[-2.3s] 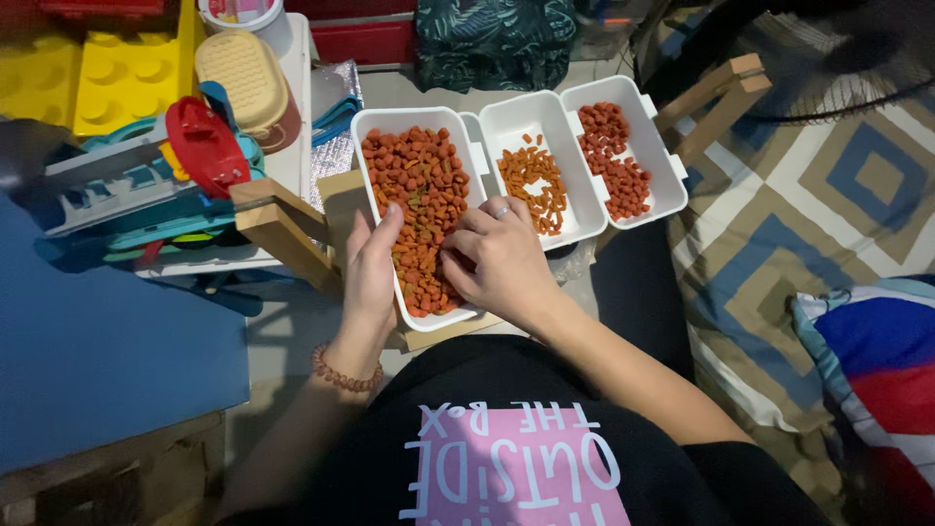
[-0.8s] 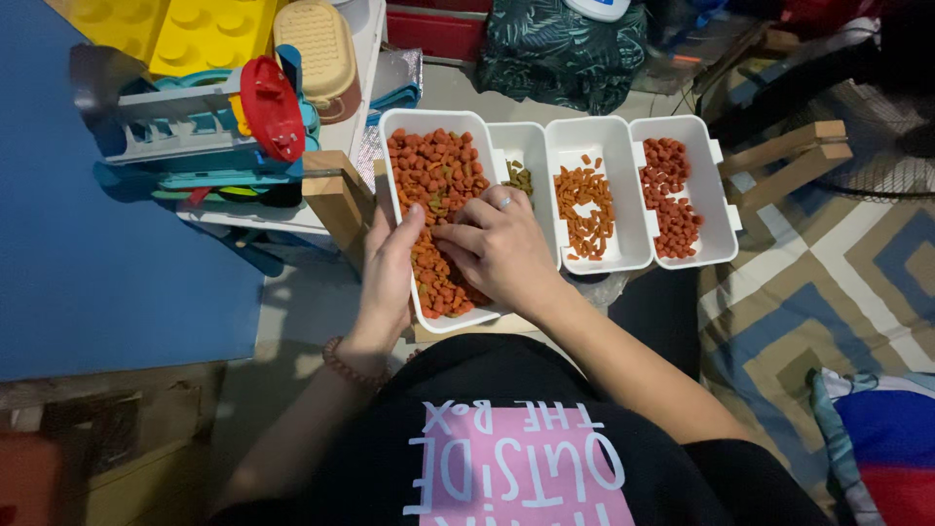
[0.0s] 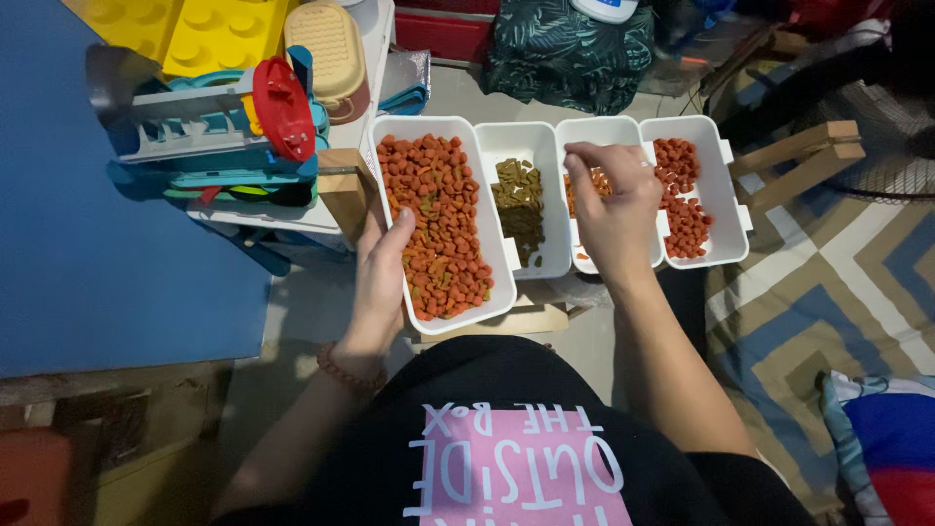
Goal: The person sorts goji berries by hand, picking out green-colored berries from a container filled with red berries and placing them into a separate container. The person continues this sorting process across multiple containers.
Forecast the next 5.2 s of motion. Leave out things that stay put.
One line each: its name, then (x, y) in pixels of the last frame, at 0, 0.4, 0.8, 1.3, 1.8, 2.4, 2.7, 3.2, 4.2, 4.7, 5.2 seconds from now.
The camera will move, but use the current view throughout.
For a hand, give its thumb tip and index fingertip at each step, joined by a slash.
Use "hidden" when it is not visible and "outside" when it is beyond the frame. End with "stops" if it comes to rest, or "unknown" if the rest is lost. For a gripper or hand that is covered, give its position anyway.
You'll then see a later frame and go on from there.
white plastic container of mixed red and green pieces: (441, 222) (437, 223) (442, 223) (445, 224) (468, 222) (478, 220) (480, 222) (535, 223) (564, 225) (505, 199) (543, 185)
left hand: (405, 212)/(410, 183) (400, 213)/(408, 187) (413, 212)/(416, 181) (416, 212)/(420, 181) (438, 213)/(441, 185) (445, 209)/(453, 187) (446, 210)/(453, 186) (504, 214)/(507, 195) (537, 215)/(525, 175) (474, 187)/(471, 169) (520, 169)/(521, 144)
right hand: (568, 160)/(566, 150) (530, 196)/(525, 184) (454, 278)/(448, 258) (464, 266)/(461, 256) (457, 251)/(459, 232) (472, 244)/(474, 232) (623, 177)/(626, 170) (593, 237)/(590, 223) (552, 244)/(556, 228) (660, 170)/(657, 162) (560, 243)/(552, 223)

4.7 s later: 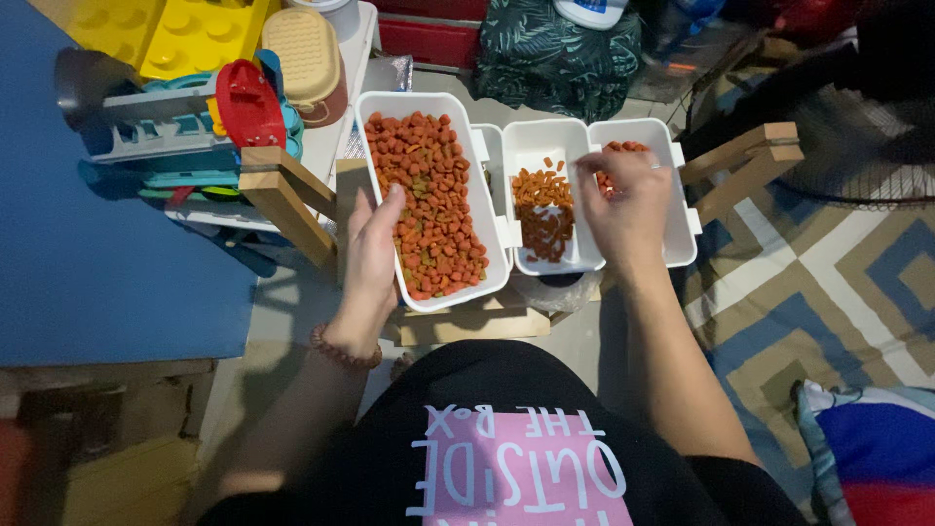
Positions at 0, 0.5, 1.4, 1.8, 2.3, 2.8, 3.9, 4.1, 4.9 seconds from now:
white plastic container of mixed red and green pieces: (431, 200) (466, 185) (486, 185) (478, 188) (458, 193) (498, 208) (509, 207) stops
left hand: (393, 188)/(398, 170) (438, 170)/(446, 145) (461, 172)/(464, 149) (449, 174)/(456, 152) (424, 180)/(434, 164) (471, 196)/(471, 165) (484, 193)/(483, 158) stops
right hand: (582, 171)/(579, 163) (483, 244)/(473, 224) (505, 233)/(497, 221) (498, 230)/(491, 218) (580, 192)/(581, 173) (518, 201)/(521, 184) (535, 194)/(543, 179) (535, 194)/(543, 179) (570, 182)/(559, 174)

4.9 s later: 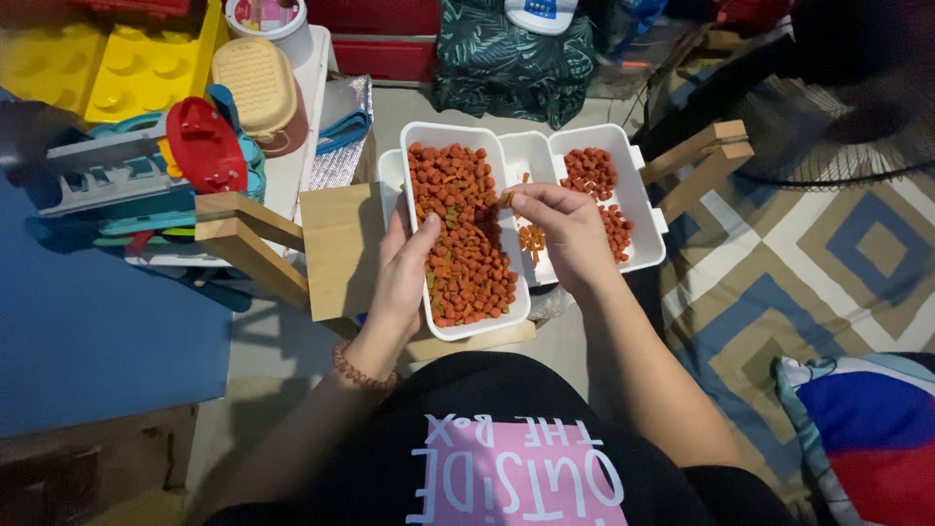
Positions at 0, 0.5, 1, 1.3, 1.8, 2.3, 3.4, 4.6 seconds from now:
white plastic container of mixed red and green pieces: (463, 229) (464, 231) (462, 231) (463, 232) (415, 219) (423, 226) (432, 245) (309, 280)
left hand: (432, 217)/(433, 182) (432, 218)/(437, 188) (429, 218)/(434, 185) (430, 220)/(435, 187) (377, 211)/(385, 191) (387, 220)/(395, 203) (395, 236)/(407, 211) (264, 273)/(278, 227)
right hand: (517, 201)/(507, 194) (511, 216)/(501, 208) (499, 225)/(492, 210) (504, 220)/(493, 204) (575, 192)/(573, 175) (558, 208)/(557, 193) (442, 269)/(416, 238) (340, 251)/(333, 235)

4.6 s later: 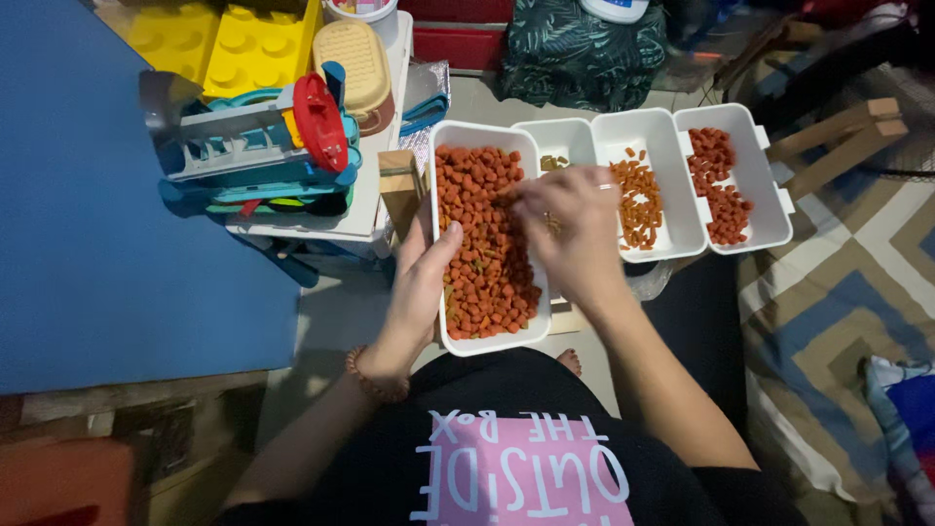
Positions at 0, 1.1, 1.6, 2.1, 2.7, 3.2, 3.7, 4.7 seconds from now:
white plastic container of mixed red and green pieces: (488, 237) (560, 235) (638, 224) (617, 220) (574, 217) (574, 225) (569, 227) (576, 215)
left hand: (455, 227)/(458, 186) (531, 222)/(531, 188) (609, 212)/(607, 181) (590, 215)/(583, 191) (547, 213)/(541, 190) (550, 219)/(539, 182) (545, 220)/(535, 191) (548, 207)/(545, 181)
right hand: (521, 210)/(517, 194) (564, 216)/(569, 210) (702, 177)/(687, 180) (724, 156)/(710, 156) (628, 185)/(623, 174) (583, 216)/(579, 198) (578, 215)/(575, 198) (661, 175)/(655, 159)

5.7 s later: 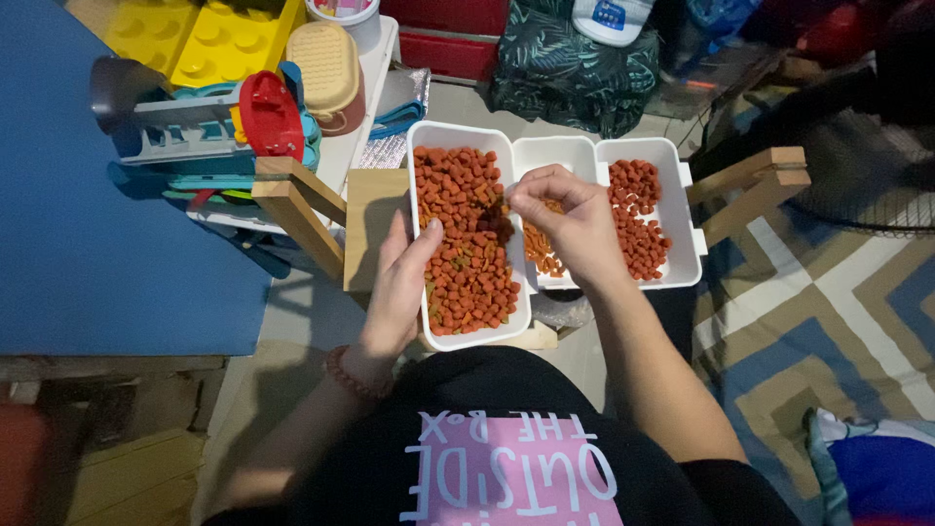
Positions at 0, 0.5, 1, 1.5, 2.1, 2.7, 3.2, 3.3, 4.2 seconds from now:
white plastic container of mixed red and green pieces: (467, 234) (488, 237) (516, 232) (512, 228) (472, 219) (441, 231) (495, 238) (494, 240) (448, 252)
left hand: (434, 223)/(444, 200) (457, 223)/(465, 197) (486, 220)/(492, 186) (482, 216)/(486, 184) (440, 209)/(444, 181) (405, 223)/(412, 201) (467, 226)/(465, 187) (466, 232)/(461, 190) (414, 242)/(419, 207)
right hand: (512, 202)/(512, 204) (537, 205)/(534, 211) (556, 207)/(555, 216) (655, 174)/(648, 181) (614, 183)/(608, 189) (558, 187)/(552, 184) (530, 221)/(534, 210) (520, 222)/(526, 212) (467, 241)/(466, 230)

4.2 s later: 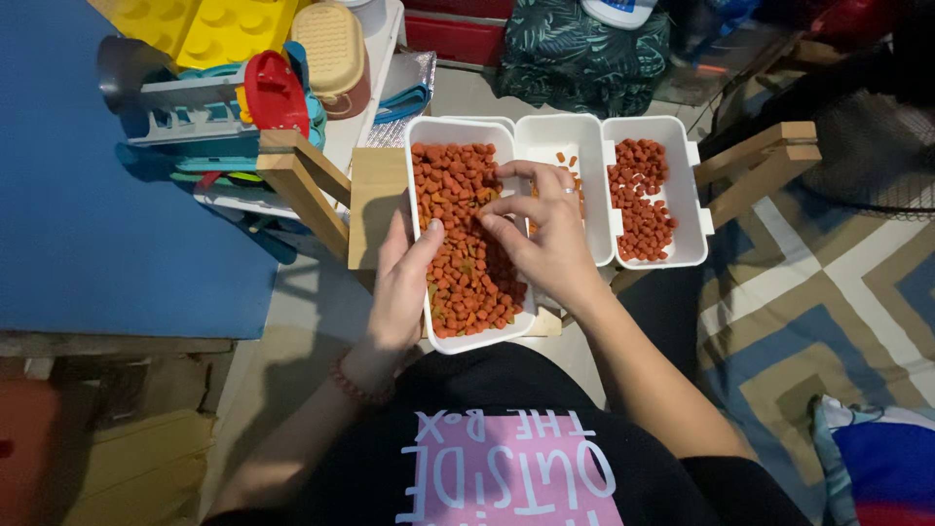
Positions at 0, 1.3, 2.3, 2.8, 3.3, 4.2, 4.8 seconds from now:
white plastic container of mixed red and green pieces: (469, 234) (504, 227) (372, 216) (383, 219) (383, 220) (452, 221) (516, 217)
left hand: (435, 224)/(439, 187) (471, 216)/(477, 195) (333, 207)/(341, 174) (342, 207)/(354, 172) (341, 208)/(354, 172) (413, 209)/(426, 192) (487, 204)/(494, 180)
right hand: (489, 222)/(487, 212) (557, 199)/(546, 196) (472, 193)/(469, 191) (450, 195)/(443, 202) (460, 198)/(452, 204) (591, 179)/(600, 178) (553, 232)/(556, 198)

